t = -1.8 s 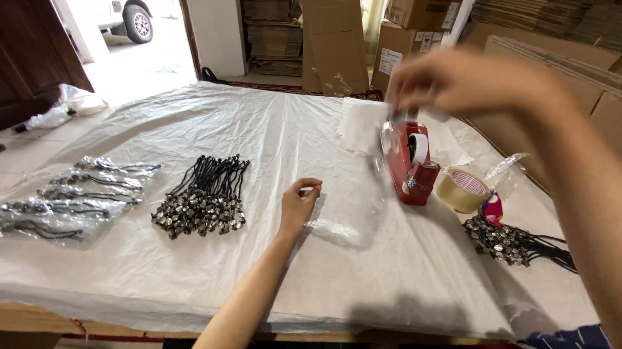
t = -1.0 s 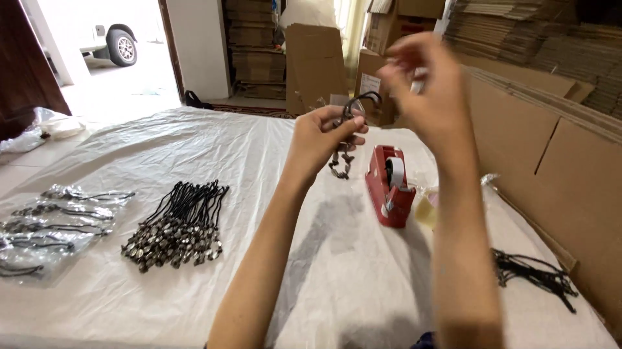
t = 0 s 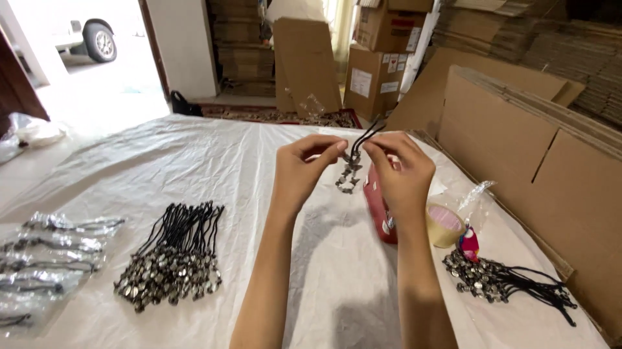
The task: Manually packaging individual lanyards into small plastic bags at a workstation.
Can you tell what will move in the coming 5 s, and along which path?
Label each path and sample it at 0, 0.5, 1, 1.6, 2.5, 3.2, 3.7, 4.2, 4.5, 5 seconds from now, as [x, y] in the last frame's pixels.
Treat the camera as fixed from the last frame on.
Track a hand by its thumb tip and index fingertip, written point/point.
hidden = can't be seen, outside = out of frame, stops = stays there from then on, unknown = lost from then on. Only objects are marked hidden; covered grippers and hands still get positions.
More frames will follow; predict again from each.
black cord lanyard with metal beads: [354, 159] [355, 178] [364, 186] [338, 157] [315, 158] [325, 172] [328, 178] [347, 178] [358, 186] [327, 162]
small clear plastic bag: [346, 184] [342, 205] [348, 210] [331, 184] [315, 176] [320, 197] [333, 202] [336, 205] [345, 217] [325, 189]
left hand: [352, 146]/[345, 140] [352, 148]/[349, 144] [357, 160]/[355, 156] [325, 133]/[321, 129] [301, 129]/[300, 127] [316, 134]/[312, 131] [317, 137]/[314, 133] [343, 151]/[339, 147] [362, 150]/[358, 145] [315, 127]/[312, 125]
right hand: [362, 141]/[368, 140] [372, 140]/[367, 138] [372, 153]/[377, 145] [317, 198]/[321, 176] [300, 178]/[300, 177] [336, 149]/[334, 146] [333, 152]/[334, 151] [363, 137]/[364, 130] [368, 141]/[369, 135] [325, 186]/[322, 171]

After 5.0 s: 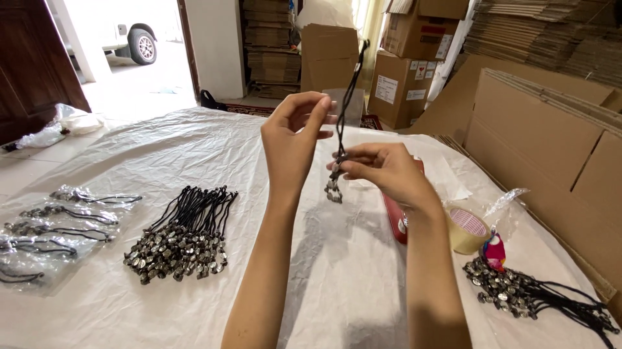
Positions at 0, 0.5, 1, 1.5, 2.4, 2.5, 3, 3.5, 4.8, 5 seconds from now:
black cord lanyard with metal beads: [341, 141] [330, 142] [323, 147] [319, 154] [356, 161] [355, 162] [352, 176] [365, 161] [322, 192] [319, 180]
small clear plastic bag: [337, 170] [328, 164] [325, 171] [315, 177] [353, 175] [354, 172] [355, 166] [382, 133] [338, 216] [332, 204]
left hand: [329, 100]/[327, 99] [315, 97]/[313, 96] [302, 93]/[301, 92] [311, 98]/[309, 96] [309, 94]/[310, 92] [310, 94]/[310, 92] [317, 96]/[318, 96] [308, 100]/[313, 100] [308, 160]/[300, 151] [311, 140]/[300, 125]
right hand: [338, 167]/[336, 153] [316, 195]/[310, 161] [313, 192]/[312, 174] [332, 170]/[327, 154] [376, 116]/[375, 119] [378, 116]/[378, 119] [387, 111]/[388, 113] [427, 72]/[425, 77] [383, 243]/[381, 259] [361, 256]/[361, 259]

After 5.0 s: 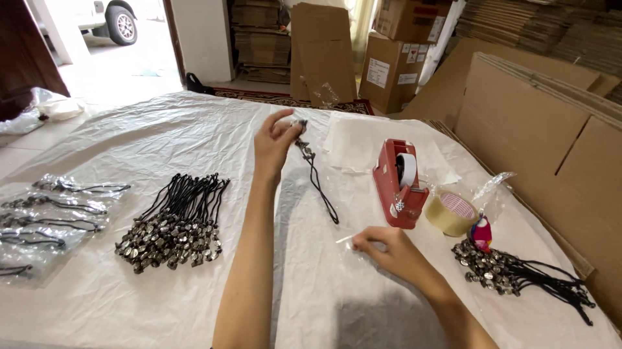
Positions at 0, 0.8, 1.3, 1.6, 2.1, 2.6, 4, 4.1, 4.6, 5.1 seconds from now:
black cord lanyard with metal beads: [312, 169] [381, 163] [360, 169] [344, 178] [357, 177] [363, 170] [315, 218] [316, 225] [313, 218] [310, 224]
small clear plastic bag: [325, 192] [380, 188] [364, 192] [340, 202] [362, 195] [369, 183] [317, 222] [319, 230] [314, 221] [312, 227]
left hand: [303, 128]/[291, 112] [342, 113]/[322, 86] [376, 158]/[374, 144] [377, 155]/[377, 154] [359, 132]/[351, 121] [358, 123]/[352, 116] [330, 142]/[329, 132] [343, 164]/[347, 157] [311, 238]/[314, 228] [309, 228]/[310, 223]
right hand: [353, 242]/[354, 245] [387, 117]/[393, 110] [371, 126]/[376, 118] [376, 126]/[379, 120] [371, 127]/[379, 118] [363, 122]/[366, 115] [333, 241]/[330, 235] [330, 240]/[330, 238] [320, 247]/[327, 235] [320, 272]/[315, 262]

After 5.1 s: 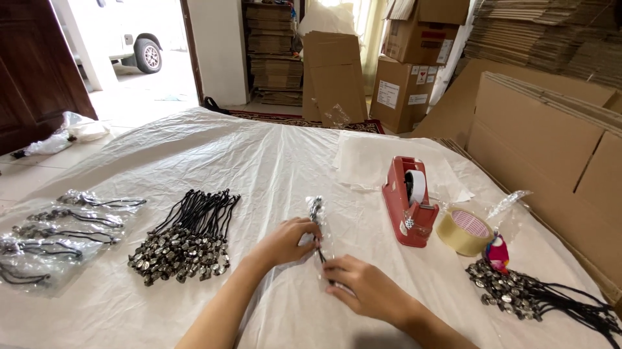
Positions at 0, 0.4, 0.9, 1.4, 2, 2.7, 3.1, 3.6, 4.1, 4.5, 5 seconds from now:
black cord lanyard with metal beads: [318, 240] [313, 265] [312, 256] [314, 266] [315, 268] [313, 264] [314, 267] [314, 262] [313, 263] [318, 254] [317, 248]
small clear plastic bag: [320, 243] [318, 275] [317, 264] [321, 274] [321, 275] [319, 270] [320, 273] [320, 269] [318, 268] [320, 256] [320, 251]
left hand: [318, 244]/[319, 240] [323, 239]/[322, 222] [314, 224]/[317, 209] [318, 243]/[324, 226] [318, 246]/[325, 228] [320, 251]/[325, 227] [323, 252]/[325, 228] [325, 255]/[326, 228] [330, 265]/[324, 227] [329, 244]/[329, 244] [326, 276]/[326, 255]
right hand: [327, 289]/[323, 279] [325, 324]/[322, 313] [323, 314]/[317, 299] [336, 270]/[320, 253] [333, 288]/[310, 273] [341, 304]/[309, 288] [345, 279]/[323, 274] [328, 292]/[320, 270] [327, 293]/[319, 292] [332, 285]/[322, 276] [335, 286]/[328, 285]

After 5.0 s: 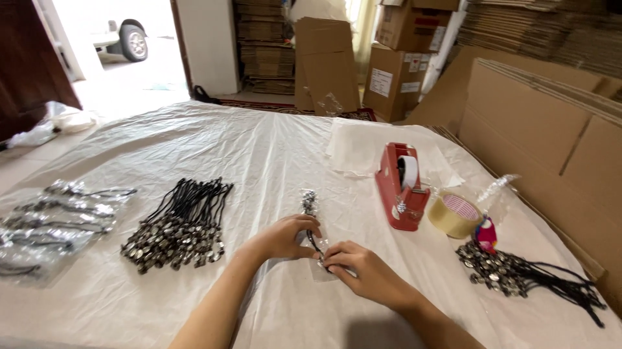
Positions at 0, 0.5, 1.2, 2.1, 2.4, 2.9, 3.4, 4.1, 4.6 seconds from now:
right hand: [329, 268]/[323, 268] [404, 176]/[408, 194] [416, 178]/[419, 185] [422, 185]/[418, 187] [422, 189]/[418, 190] [425, 192]/[422, 190] [422, 195]/[424, 202] [423, 188]/[410, 202] [423, 190]/[410, 199]

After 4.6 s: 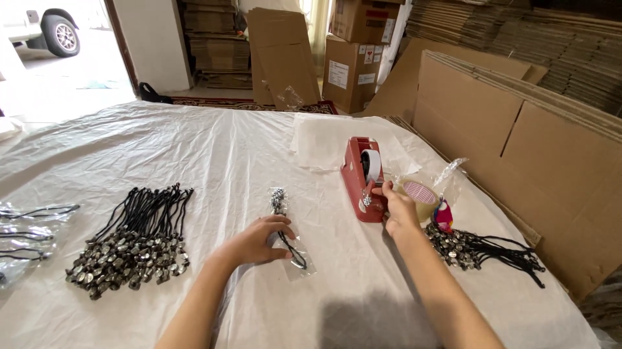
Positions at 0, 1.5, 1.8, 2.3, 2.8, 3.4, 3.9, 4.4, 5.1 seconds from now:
left hand: [292, 259]/[294, 241] [289, 246]/[293, 240] [291, 233]/[293, 228] [297, 230]/[298, 223] [299, 231]/[298, 227] [279, 222]/[282, 215] [284, 259]/[285, 241] stops
right hand: [385, 180]/[374, 189] [305, 252]/[298, 240] [303, 240]/[296, 227] [311, 243]/[295, 229] [316, 246]/[299, 213] [303, 226]/[305, 226] [293, 264]/[289, 221] [290, 236]/[290, 238] [291, 246]/[297, 249]

